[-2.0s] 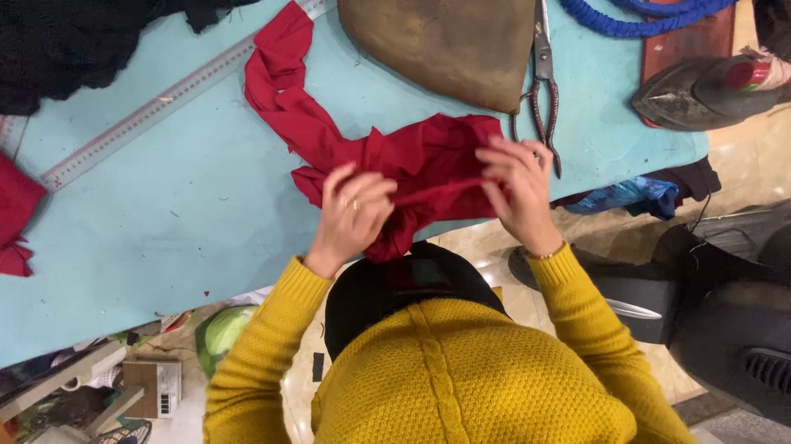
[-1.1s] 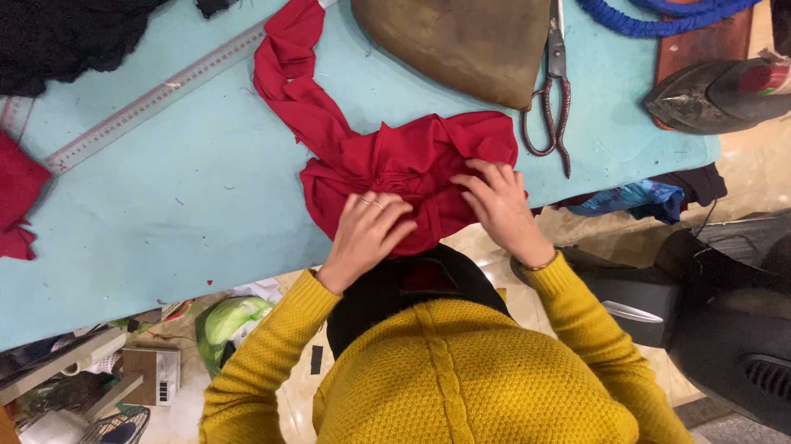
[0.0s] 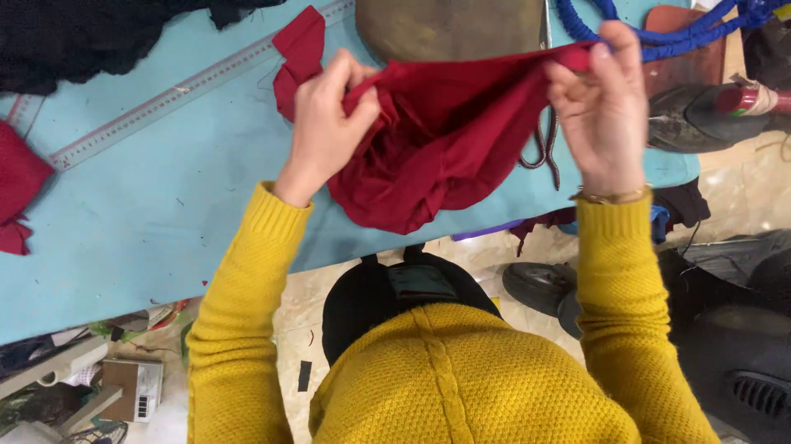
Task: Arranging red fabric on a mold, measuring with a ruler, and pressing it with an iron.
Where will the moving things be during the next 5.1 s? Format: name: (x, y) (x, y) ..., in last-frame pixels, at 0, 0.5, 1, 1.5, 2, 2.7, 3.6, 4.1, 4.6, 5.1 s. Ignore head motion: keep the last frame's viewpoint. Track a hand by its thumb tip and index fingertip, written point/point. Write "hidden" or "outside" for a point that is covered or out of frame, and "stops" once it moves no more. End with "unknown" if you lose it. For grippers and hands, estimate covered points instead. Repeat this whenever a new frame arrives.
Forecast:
red long-sleeved garment: (426, 136) (424, 144) (419, 140) (416, 143) (404, 144) (399, 146) (397, 155) (328, 214) (143, 247) outside
left hand: (368, 91)/(348, 97) (383, 138)/(373, 134) (393, 152)/(394, 147) (391, 177)/(385, 165) (391, 176)/(390, 171) (415, 182)/(404, 170) (389, 179)/(393, 175) (225, 258)/(229, 238) outside/(4, 272) outside
right hand: (592, 50)/(605, 32) (469, 162)/(462, 155) (442, 172)/(458, 169) (424, 183)/(428, 176) (410, 176)/(401, 160) (409, 177)/(416, 172) (429, 198)/(441, 181) (425, 158)/(414, 145) (230, 155)/(196, 117) (149, 290)/(154, 275)

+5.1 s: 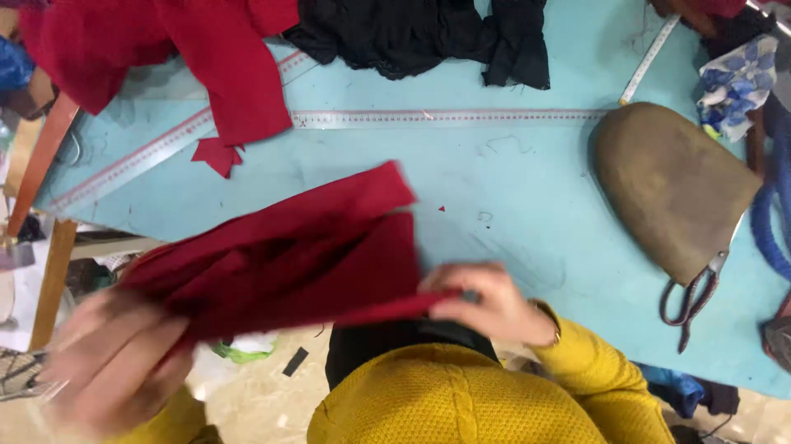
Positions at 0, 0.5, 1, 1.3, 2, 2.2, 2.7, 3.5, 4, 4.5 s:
red long-sleeved garment: (290, 265) (367, 205) (364, 198) (364, 200) (367, 198) (366, 197) (365, 200) (368, 196) (368, 197) (369, 187)
clear straight ruler: (457, 118) (457, 118) (460, 98) (460, 76) (444, 84) (503, 169) (509, 218) (521, 220) stops
left hand: (191, 338)/(177, 321) (383, 110)/(375, 119) (376, 121)/(372, 111) (380, 118)/(374, 109) (380, 113)/(370, 106) (382, 113)/(373, 107) (381, 111)/(372, 106) (385, 114)/(374, 104) (384, 114)/(374, 103) (336, 128)/(336, 120)
right hand: (430, 313)/(426, 297) (459, 193)/(466, 196) (488, 113)/(509, 90) (491, 94)/(514, 78) (482, 111)/(492, 110) (537, 202)/(545, 211) (532, 235)/(544, 250) stops

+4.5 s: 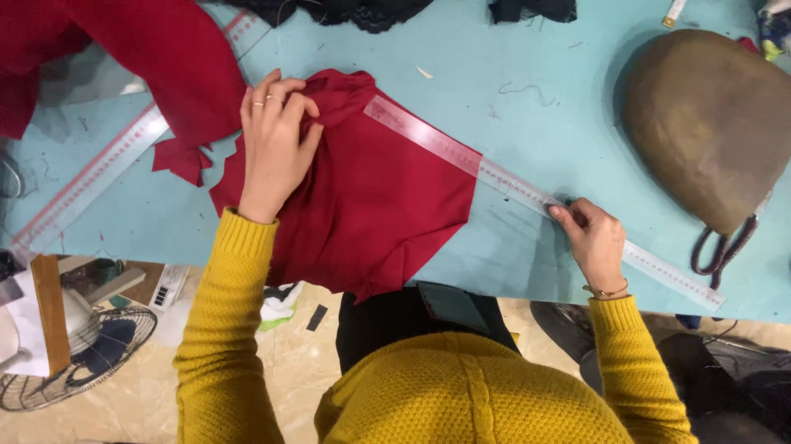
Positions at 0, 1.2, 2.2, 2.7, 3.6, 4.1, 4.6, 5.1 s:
red long-sleeved garment: (365, 191) (358, 190) (344, 192) (346, 192) (341, 192) (343, 192) (342, 191) (336, 198)
clear straight ruler: (538, 200) (534, 198) (532, 195) (531, 197) (546, 76) (537, 38) (538, 3) (543, 1)
left hand: (313, 124)/(311, 117) (344, 94)/(324, 77) (259, 85)/(251, 85) (331, 149)/(323, 147) (312, 124)/(304, 98) (308, 153)/(300, 116) (299, 156)/(316, 119) (326, 167)/(308, 137)
right hand: (553, 208)/(573, 227) (554, 208)/(571, 227) (552, 210)/(569, 229) (549, 210)/(566, 229) (561, 70)/(596, 70) (553, 26)/(587, 22) outside outside

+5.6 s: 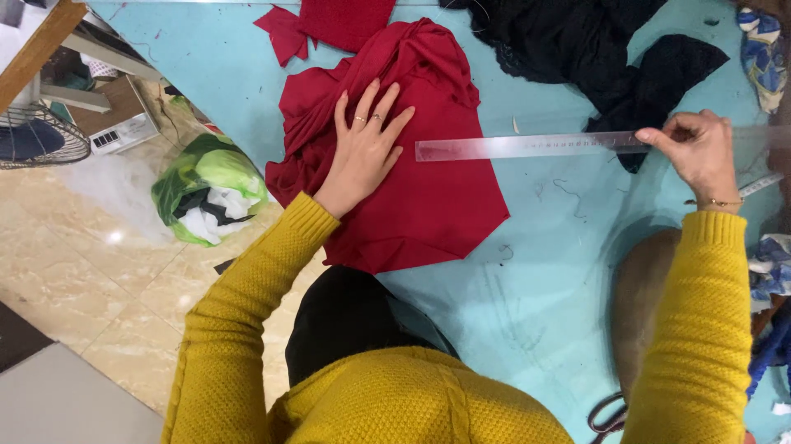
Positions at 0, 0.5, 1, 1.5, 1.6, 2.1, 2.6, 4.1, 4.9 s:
red long-sleeved garment: (395, 160) (395, 158) (405, 159) (403, 168) (419, 172) (573, 202) (590, 142) (553, 249) (559, 268)
clear straight ruler: (612, 142) (619, 133) (682, 130) stops
left hand: (394, 144)/(412, 109) (392, 151)/(407, 118) (415, 109)/(433, 65) (490, 58)/(492, 62) (566, 99)/(557, 95) (709, 204)/(726, 208) (752, 331)/(772, 345) (526, 339)/(547, 329) (571, 362)/(585, 328)
right hand: (636, 131)/(664, 147) (647, 121)/(674, 141) (596, 116)/(613, 97) (489, 128)/(487, 135) (571, 169)/(563, 170) (735, 334)/(765, 315) unknown

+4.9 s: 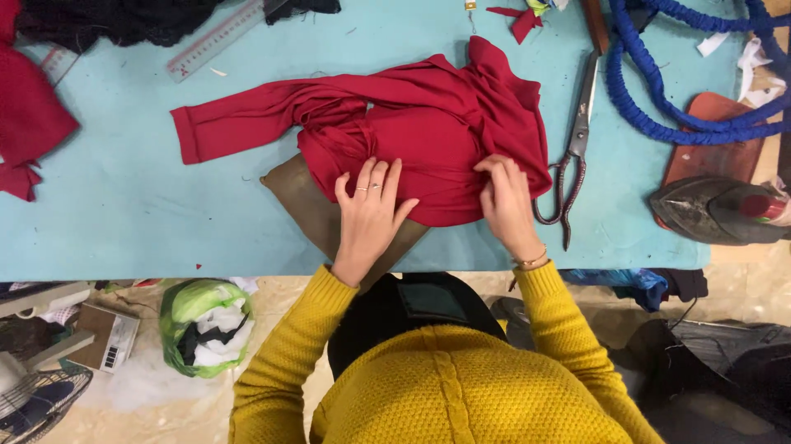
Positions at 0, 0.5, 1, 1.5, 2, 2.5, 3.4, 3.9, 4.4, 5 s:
steam iron with red handle: (723, 210) (723, 210) (723, 210) (723, 210) (723, 210) (727, 220) (484, 182) (468, 182) (498, 186) (681, 232)
left hand: (420, 199)/(400, 164) (444, 214)/(435, 171) (454, 203)/(436, 158) (470, 211)/(456, 161) (469, 226)/(485, 193) (444, 226)/(439, 202) (370, 175)/(360, 148) (362, 172)/(354, 148) (367, 176)/(361, 146) (409, 216)/(409, 176)
right hand: (486, 185)/(477, 167) (520, 150)/(523, 142) (476, 174)/(478, 147) (548, 215)/(569, 190) (783, 247)/outside (726, 219)/(758, 198) (455, 179)/(479, 153) (436, 181)/(469, 161) (475, 188)/(511, 166) (686, 235)/(694, 208)

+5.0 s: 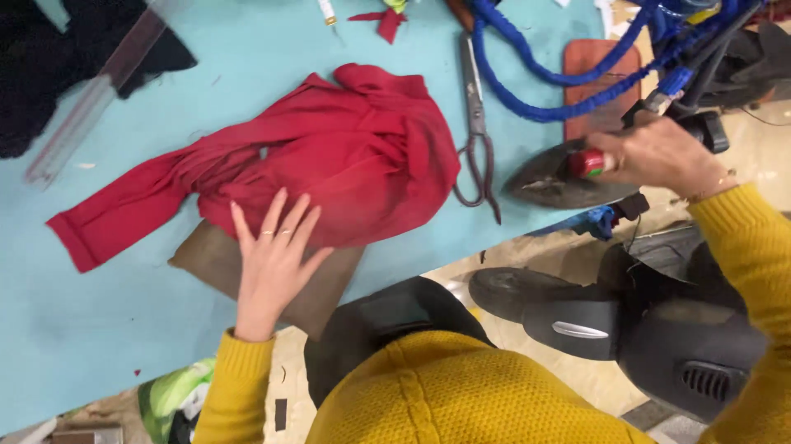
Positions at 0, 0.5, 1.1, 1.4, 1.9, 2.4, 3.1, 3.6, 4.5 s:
red long-sleeved garment: (321, 160) (321, 160) (317, 146) (316, 329) (358, 234) (353, 215) (352, 214) (309, 200) (384, 184)
steam iron with red handle: (591, 170) (631, 130) (611, 137) stops
left hand: (332, 245)/(317, 207) (286, 232)/(288, 218) (178, 233)/(196, 221) outside (269, 142)/(266, 155) (303, 125)/(293, 104) (304, 199)/(283, 173) (346, 202)/(342, 192) (185, 170)/(194, 147)
right hand: (593, 174)/(591, 148) (613, 142)/(641, 102) (447, 147)/(430, 132) (516, 391)/(501, 361) (456, 185)/(445, 186) (441, 163)/(438, 138) (376, 198)/(372, 163) (370, 167)/(360, 167) (375, 229)/(359, 217)

